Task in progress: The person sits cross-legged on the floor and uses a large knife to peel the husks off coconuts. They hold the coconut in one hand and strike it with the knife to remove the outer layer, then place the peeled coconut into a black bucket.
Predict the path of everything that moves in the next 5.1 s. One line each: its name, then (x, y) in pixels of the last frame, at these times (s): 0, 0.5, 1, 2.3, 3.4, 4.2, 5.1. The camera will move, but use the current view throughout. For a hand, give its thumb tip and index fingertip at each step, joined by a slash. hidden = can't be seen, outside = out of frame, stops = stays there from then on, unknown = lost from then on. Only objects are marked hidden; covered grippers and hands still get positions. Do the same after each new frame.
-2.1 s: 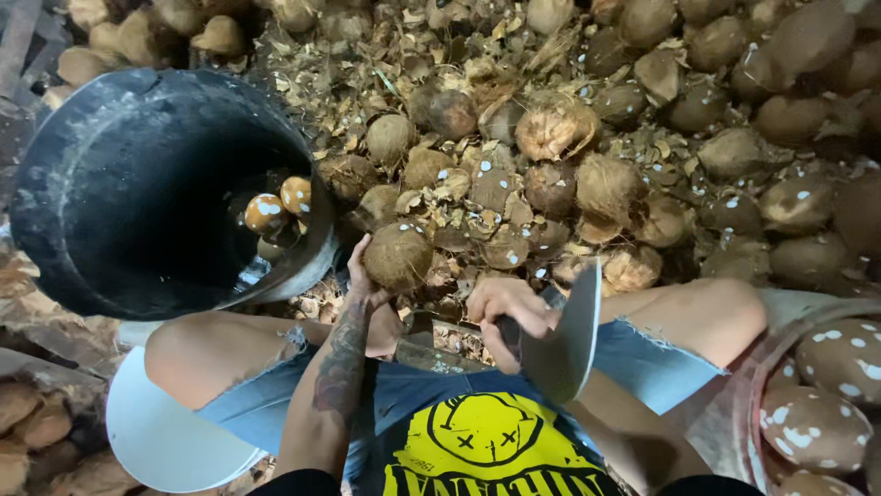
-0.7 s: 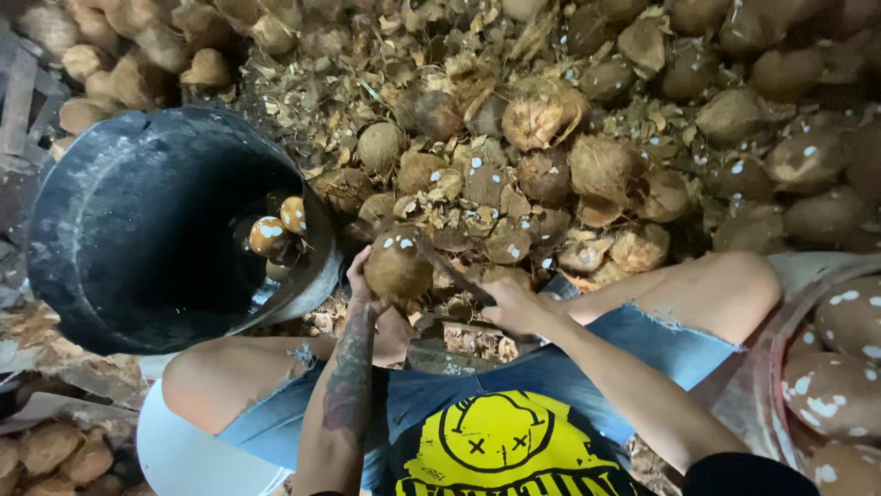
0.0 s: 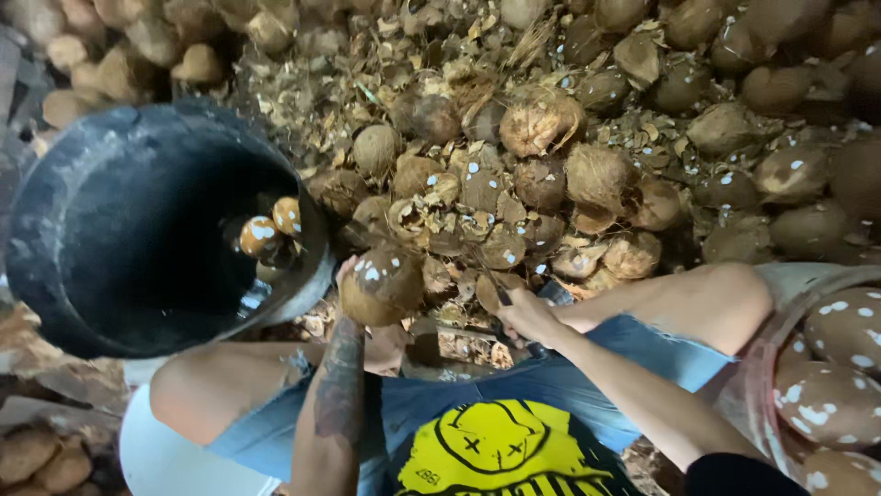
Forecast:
brown coconut: (381, 287) (391, 286) (390, 287) (389, 271) (381, 255) (386, 256) (369, 246)
large knife: (498, 295) (499, 296) (441, 303) (487, 292) (581, 309) (459, 299) (458, 250)
left hand: (371, 255)/(393, 257) (377, 252)/(393, 255) (378, 256)/(394, 259) (364, 244)/(384, 247) (350, 251)/(368, 241) (352, 247)/(377, 237) (335, 239)/(373, 235)
right hand: (534, 316)/(498, 332) (502, 334)/(507, 334) (491, 329)/(494, 333) (493, 329)/(494, 328) (470, 342)/(474, 341) (454, 329)/(456, 332) (472, 308)/(480, 311)

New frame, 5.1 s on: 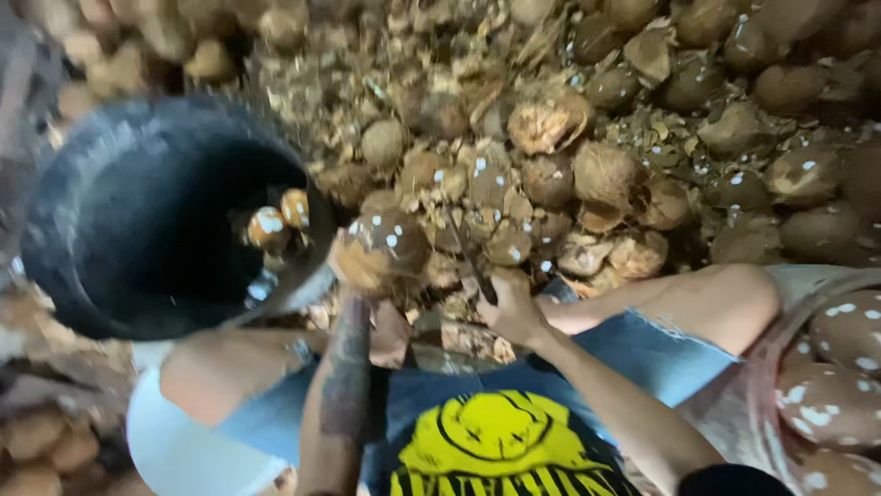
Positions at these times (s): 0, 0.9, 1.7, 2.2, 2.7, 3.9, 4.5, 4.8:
brown coconut: (381, 252) (383, 267) (383, 264) (379, 262) (380, 255) (400, 259) (386, 249) (392, 256)
large knife: (468, 255) (554, 321) (449, 295) (555, 354) (555, 269) (490, 225) (467, 220) (439, 269)
left hand: (348, 246)/(384, 242) (347, 267)/(378, 256) (341, 256)/(355, 248) (334, 261)/(353, 245) (337, 254)/(361, 242) (358, 250)/(388, 239) (356, 263)/(377, 246) (362, 254)/(380, 236)
right hand: (482, 312)/(491, 315) (479, 348)/(485, 352) (462, 340)/(476, 347) (468, 345)/(467, 329) (488, 331)/(494, 332) (479, 318)/(485, 328) (467, 303)/(471, 313) (455, 326)/(459, 327)

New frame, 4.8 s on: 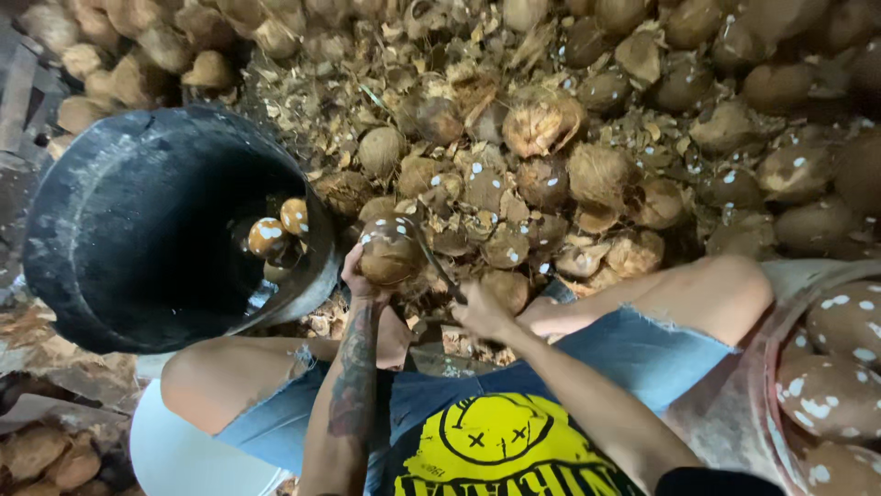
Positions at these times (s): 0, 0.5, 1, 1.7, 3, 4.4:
large knife: (436, 263) (524, 264) (516, 311) (510, 299) (537, 304) (457, 310)
left hand: (360, 249)/(378, 231) (354, 259)/(375, 248) (370, 246)/(397, 241) (358, 249)/(382, 242) (356, 250)/(381, 246) (350, 245)/(373, 238)
right hand: (453, 320)/(457, 321) (484, 320)/(485, 331) (470, 313)/(473, 316) (468, 331)/(468, 328) (462, 316)/(470, 322) (463, 331)/(471, 334)

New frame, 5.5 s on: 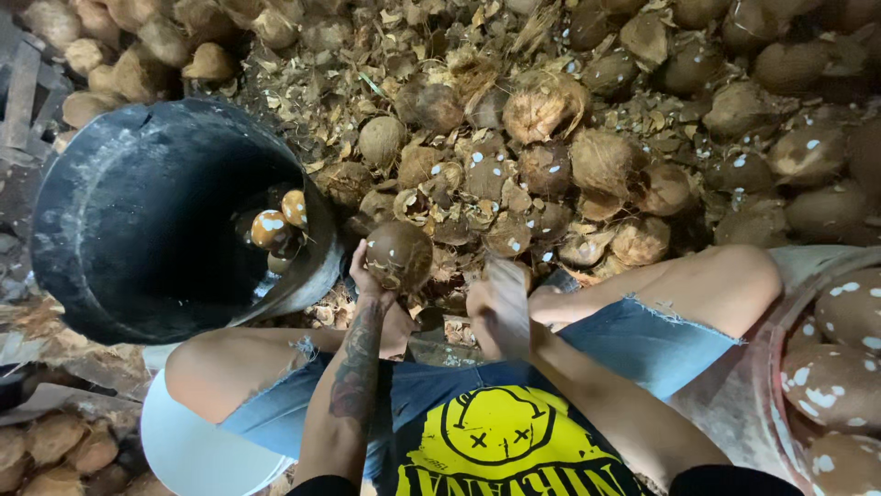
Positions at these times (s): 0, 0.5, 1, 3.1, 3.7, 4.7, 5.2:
large knife: (507, 306) (490, 215) (524, 351) (435, 260) (535, 311) (443, 263) (554, 334)
left hand: (360, 243)/(382, 242) (348, 245)/(377, 236) (376, 236)/(398, 241) (375, 233)/(385, 230) (364, 241)/(387, 238) stops
right hand: (465, 326)/(472, 330) (472, 312)/(472, 311) (466, 321)/(467, 312) (467, 317)/(469, 312) (485, 351)/(492, 353) (466, 324)/(467, 320) (466, 321)/(473, 316)

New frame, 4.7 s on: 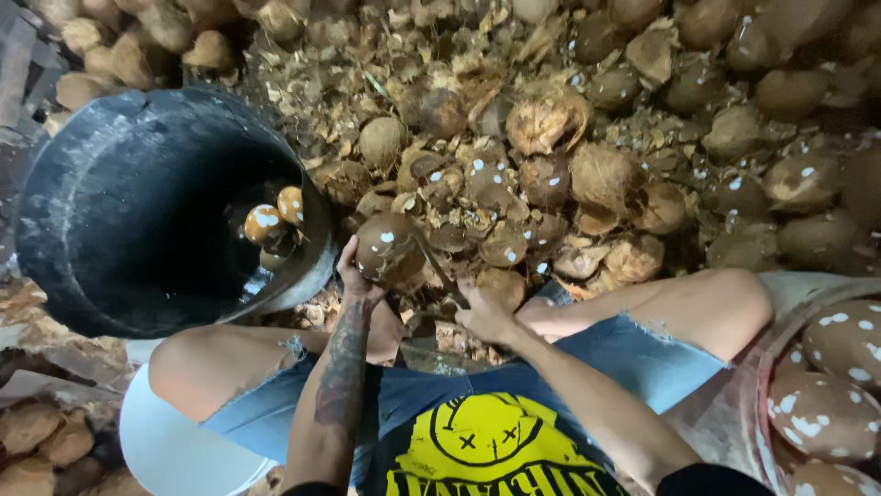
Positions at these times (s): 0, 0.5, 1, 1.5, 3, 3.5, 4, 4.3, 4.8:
large knife: (438, 267) (547, 344) (468, 226) (460, 275) (447, 276) (465, 287) (439, 316) (471, 242) (479, 288)
left hand: (359, 241)/(377, 239) (354, 241)/(380, 241) (321, 246)/(362, 225) (377, 238)/(373, 217) (370, 247)/(389, 234) (346, 234)/(371, 231) (366, 243)/(392, 244) (353, 232)/(380, 232) (356, 239)/(385, 229)
right hand: (458, 329)/(460, 325) (459, 328)/(466, 323) (459, 304)/(465, 309) (449, 318)/(456, 315) (468, 336)/(475, 337) (465, 328)/(469, 329) (468, 331)/(476, 326) (481, 307)/(491, 310) (471, 318)/(474, 318)

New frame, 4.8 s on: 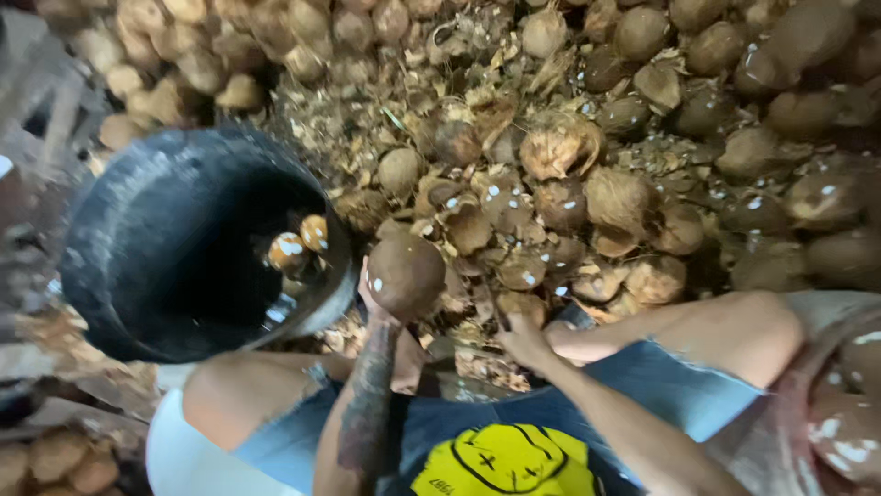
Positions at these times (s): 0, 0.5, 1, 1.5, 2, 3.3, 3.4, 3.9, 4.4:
brown coconut: (405, 276) (414, 273) (406, 263) (414, 275) (424, 280) (412, 271) (414, 271) (411, 270) (404, 265)
large knife: (496, 306) (468, 294) (441, 304) (525, 341) (517, 324) (453, 338) (447, 294) (470, 294) (465, 182)
left hand: (376, 257)/(403, 247) (381, 259)/(409, 255) (373, 258)/(399, 252) (383, 267)/(408, 261) (394, 262)/(416, 259) (380, 257)/(404, 257) (385, 255)/(408, 253) (379, 258)/(404, 257) (374, 260)/(398, 258)
right hand: (488, 336)/(491, 336) (488, 347)/(486, 335) (474, 371)/(479, 346) (484, 349)/(489, 343) (482, 358)/(493, 357) (472, 360)/(482, 350) (480, 356)/(479, 344) (487, 336)/(490, 331) (481, 229)/(483, 207)

